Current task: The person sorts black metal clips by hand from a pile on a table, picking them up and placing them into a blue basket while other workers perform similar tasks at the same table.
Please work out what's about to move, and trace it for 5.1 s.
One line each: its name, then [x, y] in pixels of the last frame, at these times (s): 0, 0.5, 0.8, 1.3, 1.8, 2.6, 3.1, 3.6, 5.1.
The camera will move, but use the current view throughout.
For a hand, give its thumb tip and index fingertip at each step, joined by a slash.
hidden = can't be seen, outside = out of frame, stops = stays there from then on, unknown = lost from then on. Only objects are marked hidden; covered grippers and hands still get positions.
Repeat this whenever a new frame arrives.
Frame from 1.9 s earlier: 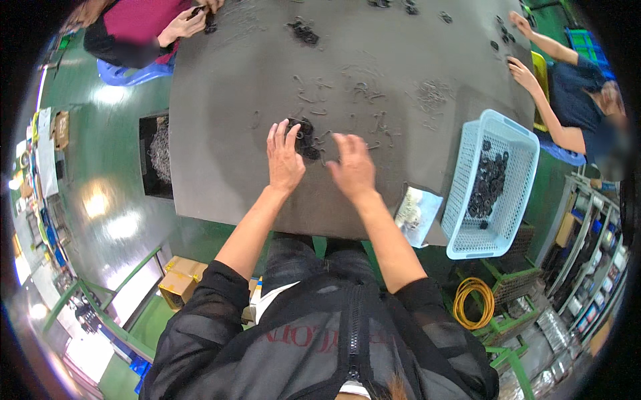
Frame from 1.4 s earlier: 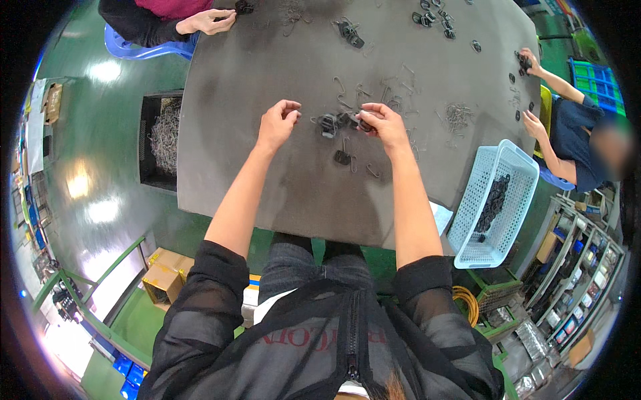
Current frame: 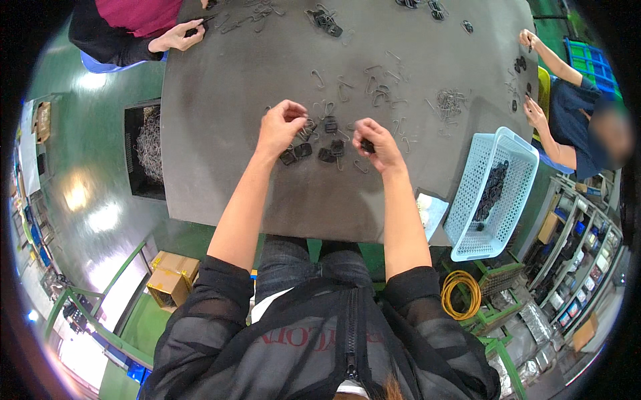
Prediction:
bunch of black clips: [368, 146] [351, 132] [371, 150] [351, 151] [352, 163] [356, 166] [490, 220] hidden hidden
black clip: [301, 151] [301, 151] [294, 148] [285, 160] hidden hidden hidden hidden hidden
black clip: hidden [275, 123] [275, 123] [275, 123] [275, 123] [290, 120] [456, 181] hidden hidden
left hand: [302, 122]/[303, 114] [291, 145]/[282, 131] [301, 155]/[296, 149] [290, 160]/[277, 158] [267, 141]/[263, 136] [297, 126]/[285, 113] [456, 183]/[447, 177] [382, 156]/[385, 139] [300, 63]/[299, 61]
right hand: [356, 125]/[355, 127] [333, 131]/[342, 124] [365, 133]/[361, 136] [341, 153]/[345, 147] [332, 146]/[341, 143] [351, 154]/[354, 159] [492, 198]/[487, 203] [437, 183]/[452, 176] [359, 70]/[361, 58]

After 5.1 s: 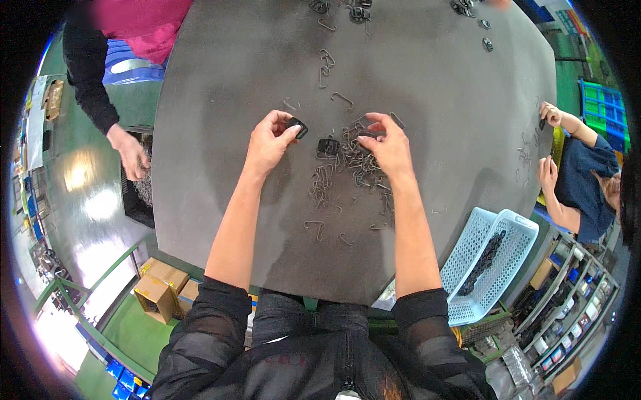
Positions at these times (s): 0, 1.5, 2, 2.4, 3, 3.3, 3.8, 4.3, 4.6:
black clip: [296, 127] [355, 188] [483, 249] hidden hidden hidden hidden hidden hidden
left hand: [295, 124]/[295, 119] [349, 185]/[342, 182] [337, 188]/[337, 167] [257, 131]/[241, 114] [256, 120]/[247, 103] [250, 123]/[240, 106] [243, 127]/[232, 113] [246, 129]/[235, 114] [257, 127]/[247, 109]
right hand: [359, 138]/[363, 122] [376, 169]/[358, 174] [498, 239]/[492, 232] [469, 217]/[486, 210] [445, 108]/[467, 107] [525, 150]/[530, 173] [535, 111]/[545, 127] [493, 77]/[503, 65] [399, 107]/[399, 79]

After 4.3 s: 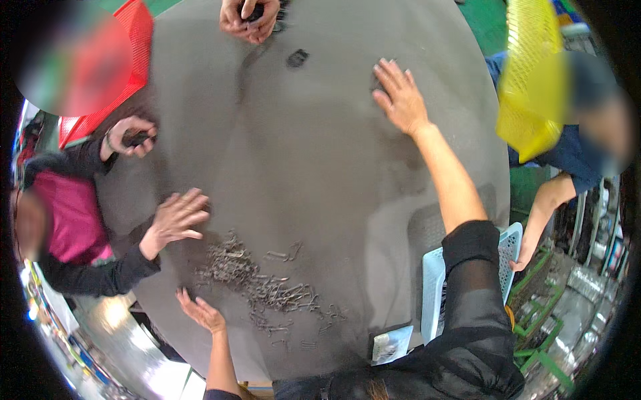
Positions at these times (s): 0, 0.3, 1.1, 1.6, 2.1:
pile of metal wire hooks: [255, 280] [255, 280] [249, 298] [282, 329] [268, 325]
left hand: [197, 298]/[184, 290] [203, 292]/[189, 283] [205, 283]/[189, 270] [266, 330]/[269, 318] [250, 316]/[248, 301]
right hand: [375, 95]/[377, 69] [280, 231]/[261, 209] [262, 275]/[248, 264] [286, 333]/[281, 318] [276, 329]/[284, 312]

